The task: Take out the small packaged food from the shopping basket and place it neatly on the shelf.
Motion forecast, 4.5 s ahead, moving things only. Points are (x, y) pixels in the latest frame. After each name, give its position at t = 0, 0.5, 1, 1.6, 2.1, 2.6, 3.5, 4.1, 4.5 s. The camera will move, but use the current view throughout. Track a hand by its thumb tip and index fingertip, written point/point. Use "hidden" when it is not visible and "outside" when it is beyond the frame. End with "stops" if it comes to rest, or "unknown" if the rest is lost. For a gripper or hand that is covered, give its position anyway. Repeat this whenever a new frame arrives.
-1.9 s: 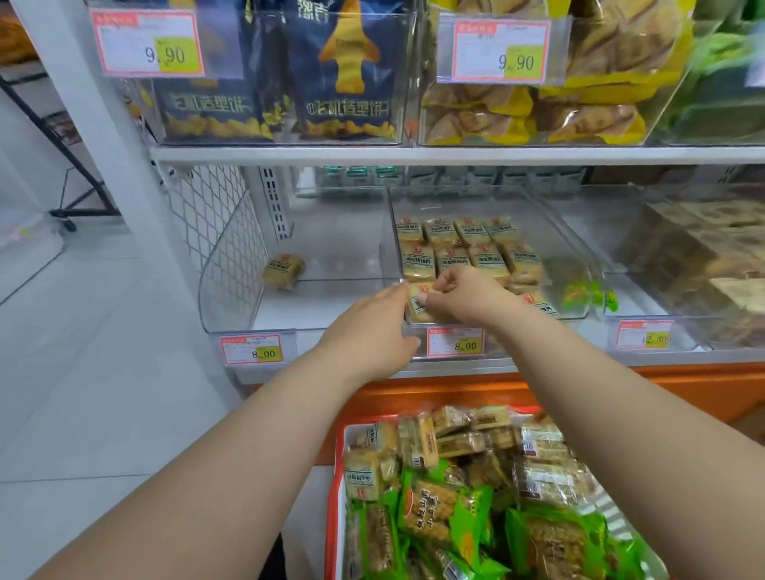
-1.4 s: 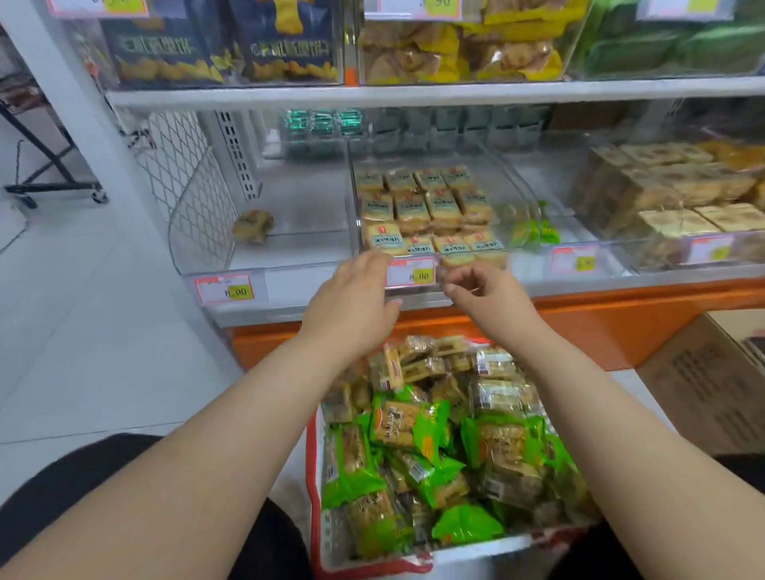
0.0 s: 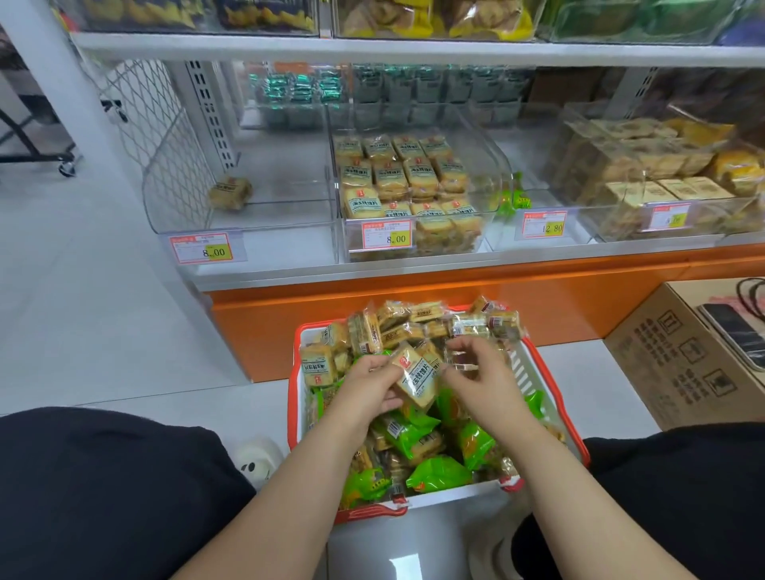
small beige cracker packet: (415, 374) (436, 273) (403, 192) (398, 200) stops
small beige cracker packet: hidden hidden hidden hidden hidden hidden (454, 352) (474, 217) (449, 185)
left hand: (404, 368)/(399, 362) (405, 239)/(399, 248) (374, 221)/(385, 197) (374, 218)/(384, 202) (407, 288)/(410, 246) (463, 448)/(459, 420) (444, 365)/(436, 346) (446, 219)/(433, 194) (424, 193)/(418, 186)
right hand: (436, 363)/(445, 341) (413, 284)/(442, 258) (385, 196)/(409, 186) (392, 207)/(405, 184) (474, 250)/(472, 244) (548, 435)/(552, 414) (472, 340)/(484, 332) (468, 249)/(472, 185) (444, 206)/(446, 170)

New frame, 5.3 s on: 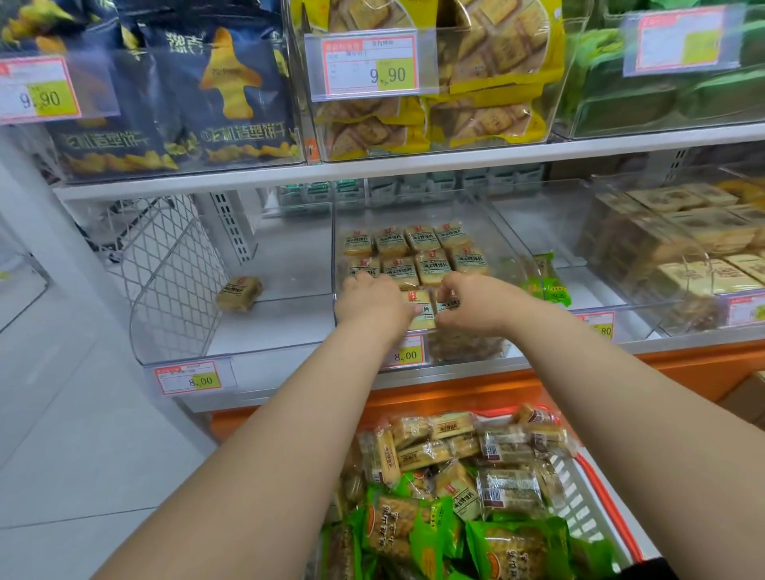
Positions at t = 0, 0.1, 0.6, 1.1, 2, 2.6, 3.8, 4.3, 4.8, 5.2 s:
small beige cracker packet: hidden hidden hidden hidden (386, 460) (382, 462) (458, 443) (469, 287) (492, 295) (493, 298)
left hand: (414, 303)/(379, 287) (383, 304)/(375, 298) (391, 316)/(393, 286) (441, 332)/(418, 290) (408, 496)/(391, 453) (353, 478)/(346, 458) (449, 446)/(430, 399) (500, 316)/(464, 245) (502, 313)/(494, 272) (498, 312)/(496, 278)
right hand: (436, 312)/(437, 297) (434, 310)/(432, 294) (434, 307)/(436, 289) (463, 316)/(447, 299) (473, 526)/(468, 506) (451, 487)/(442, 472) (481, 436)/(473, 422) (486, 293)/(498, 287) (528, 294)/(531, 293) (521, 310)/(507, 292)

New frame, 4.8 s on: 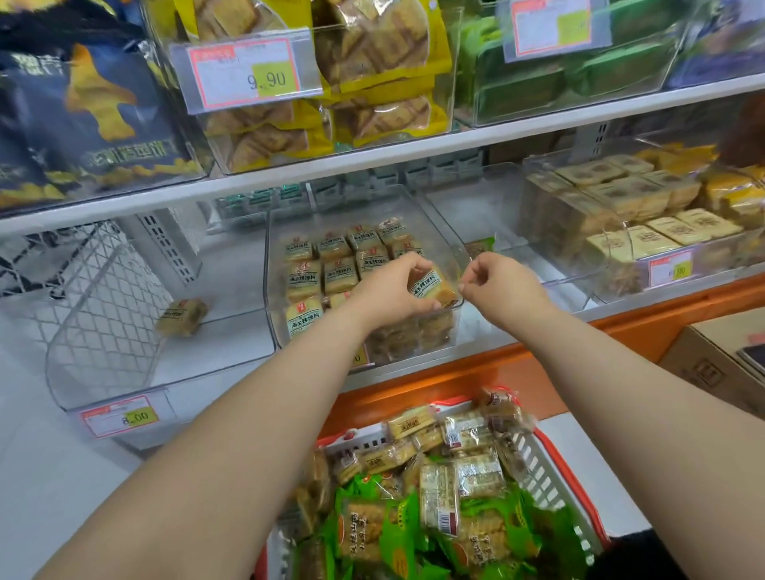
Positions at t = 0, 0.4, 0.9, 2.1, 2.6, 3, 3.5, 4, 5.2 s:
small beige cracker packet: hidden hidden hidden hidden (410, 516) (392, 494) (330, 384) (331, 274) (290, 239)
left hand: (441, 304)/(431, 264) (437, 303)/(434, 270) (410, 288)/(411, 266) (387, 453)/(393, 432) (404, 539)/(402, 462) (388, 488)/(372, 423) (324, 380)/(313, 354) (283, 321)/(272, 295) (262, 343)/(259, 332)
right hand: (462, 282)/(464, 281) (457, 299)/(443, 283) (469, 319)/(439, 287) (448, 493)/(431, 457) (398, 486)/(398, 509) (376, 475)/(375, 406) (312, 434)/(330, 335) (319, 294)/(333, 251) (321, 321)/(317, 308)

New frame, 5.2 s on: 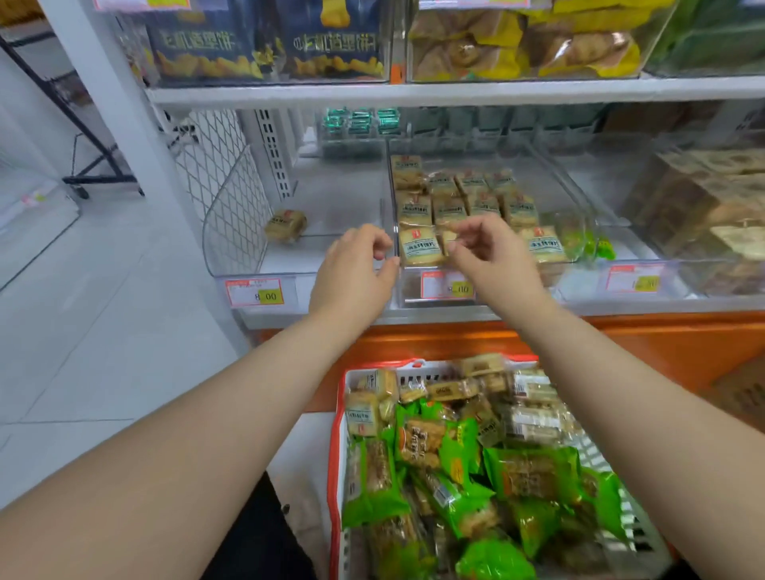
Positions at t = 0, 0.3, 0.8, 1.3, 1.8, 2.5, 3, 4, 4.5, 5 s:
small beige cracker packet: (361, 413) (361, 413) (372, 412) (437, 331) (461, 185) (449, 170) (438, 170) stops
small beige cracker packet: hidden hidden hidden (375, 396) (375, 396) (375, 396) (375, 396) (386, 389) (394, 372) (452, 352)
left hand: (393, 255)/(391, 244) (372, 388)/(356, 373) (367, 414)/(360, 400) (436, 346)/(432, 351) (422, 249)/(408, 215) (403, 233)/(406, 215) (402, 242)/(410, 215) (389, 410)/(387, 363) (420, 378)/(390, 354) (451, 338)/(440, 317)
right hand: (448, 247)/(453, 232) (443, 394)/(438, 387) (453, 421)/(451, 419) (438, 362)/(452, 330) (474, 190)/(479, 180) (437, 180)/(450, 160) (427, 180)/(443, 155) (462, 411)/(456, 398) (454, 409)/(456, 376) (466, 368)/(480, 347)

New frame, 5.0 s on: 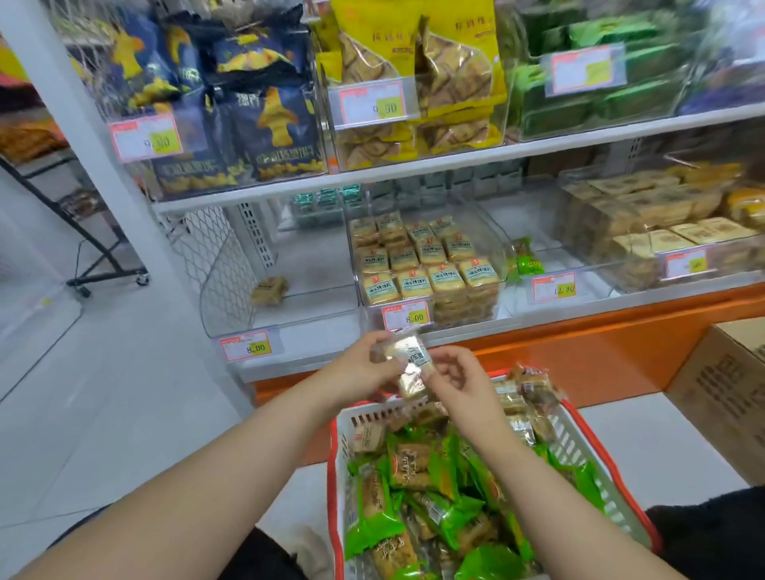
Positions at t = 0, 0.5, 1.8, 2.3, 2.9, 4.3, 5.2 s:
small beige cracker packet: (409, 364) (425, 291) (420, 228) (412, 219) stops
small beige cracker packet: (429, 407) (429, 407) (429, 407) (429, 407) (429, 407) (445, 377) (461, 252)
left hand: (405, 351)/(398, 338) (422, 296)/(401, 274) (375, 258)/(357, 242) (372, 261)/(353, 237) (383, 281)/(372, 257) (437, 385)/(432, 348) (459, 275)/(458, 237)
right hand: (419, 372)/(427, 354) (419, 316)/(447, 272) (410, 226)/(435, 215) (399, 240)/(413, 214) (414, 250)/(424, 227) (431, 404)/(455, 362) (470, 249)/(480, 230)

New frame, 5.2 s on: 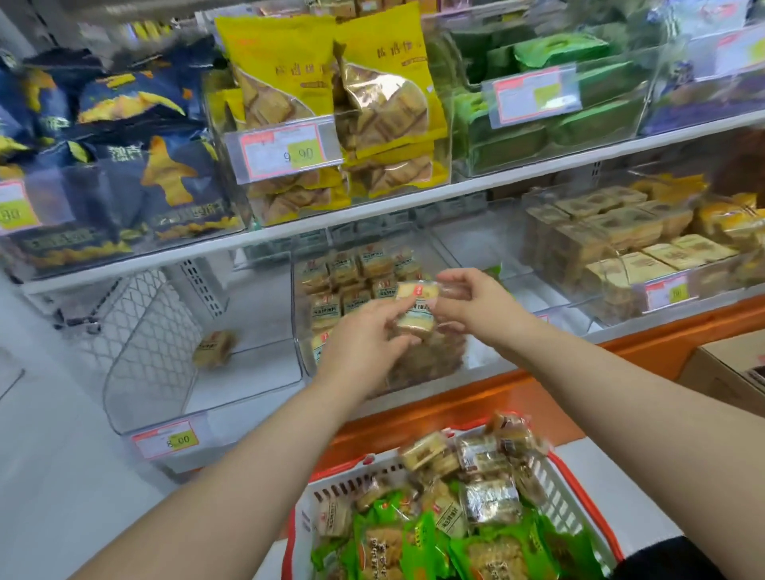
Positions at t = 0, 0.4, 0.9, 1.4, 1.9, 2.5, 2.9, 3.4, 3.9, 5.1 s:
small beige cracker packet: (417, 306) (410, 242) (406, 253) stops
small beige cracker packet: (373, 491) (373, 491) (373, 491) (373, 491) (377, 484) (382, 475) (391, 456) (351, 416) (324, 300) (310, 316)
left hand: (416, 336)/(412, 290) (417, 247)/(402, 229) (410, 260)/(400, 244) (403, 304)/(404, 294) (366, 486)/(359, 461) (361, 457)/(356, 455) (370, 450)/(369, 449) (337, 375)/(335, 371) (306, 344)/(296, 321) (321, 479)/(322, 474)
right hand: (426, 304)/(437, 278) (453, 303)/(455, 272) (452, 310)/(452, 276) (457, 318)/(457, 290) (410, 517)/(411, 505) (424, 505)/(420, 487) (396, 459)/(421, 422) (349, 425)/(364, 402) (314, 297)/(348, 292) (361, 455)/(359, 454)

